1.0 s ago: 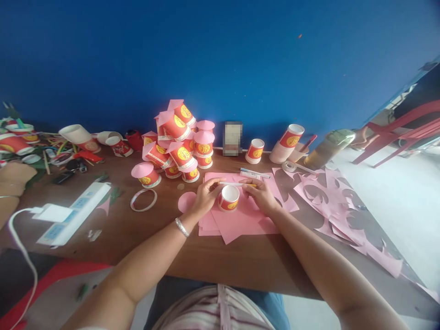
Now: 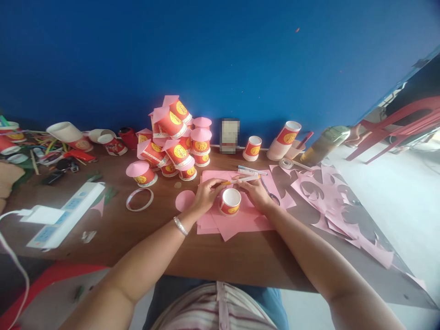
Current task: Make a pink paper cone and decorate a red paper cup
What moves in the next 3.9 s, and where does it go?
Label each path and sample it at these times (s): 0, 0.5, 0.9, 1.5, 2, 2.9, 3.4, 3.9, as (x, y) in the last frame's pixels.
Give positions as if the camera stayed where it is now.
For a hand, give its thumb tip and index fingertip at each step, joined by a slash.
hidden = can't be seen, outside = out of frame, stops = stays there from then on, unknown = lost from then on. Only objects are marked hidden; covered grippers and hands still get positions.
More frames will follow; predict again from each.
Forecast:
red paper cup with gold emblem: (230, 202) (230, 202) (230, 202) (241, 203) (233, 181) (227, 183) (229, 186) (230, 185)
white marker with orange end: (247, 179) (253, 178) (254, 179) (252, 177) (242, 187) (247, 200) (244, 205) (240, 208)
orange marker cap: (225, 183) (221, 185) (229, 183) (240, 182) stops
left hand: (227, 184)/(229, 182) (224, 186)/(227, 185) (221, 187)/(224, 181) (232, 214)/(232, 186) (227, 178)/(231, 172) (220, 178)/(224, 180) (227, 182)/(231, 180) (227, 182)/(227, 188)
right hand: (236, 180)/(232, 181) (246, 177)/(244, 176) (246, 177)/(242, 177) (246, 176)/(241, 175) (241, 186)/(236, 178) (234, 196)/(239, 188) (245, 197)/(234, 196) (236, 202)/(228, 200)

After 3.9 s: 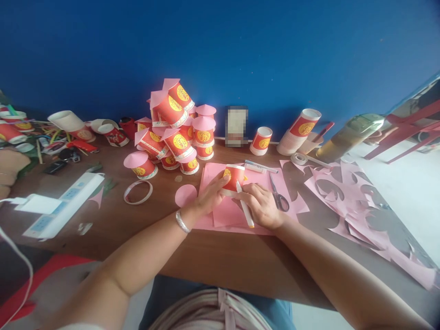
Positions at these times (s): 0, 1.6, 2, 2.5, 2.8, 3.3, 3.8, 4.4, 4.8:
white marker with orange end: (245, 206) (261, 207) (257, 210) (258, 209) (262, 204) (262, 205) stops
right hand: (240, 199)/(231, 196) (242, 198)/(243, 200) (239, 200)/(240, 203) (240, 199)/(241, 202) (244, 194)/(245, 197) (244, 194)/(244, 197) stops

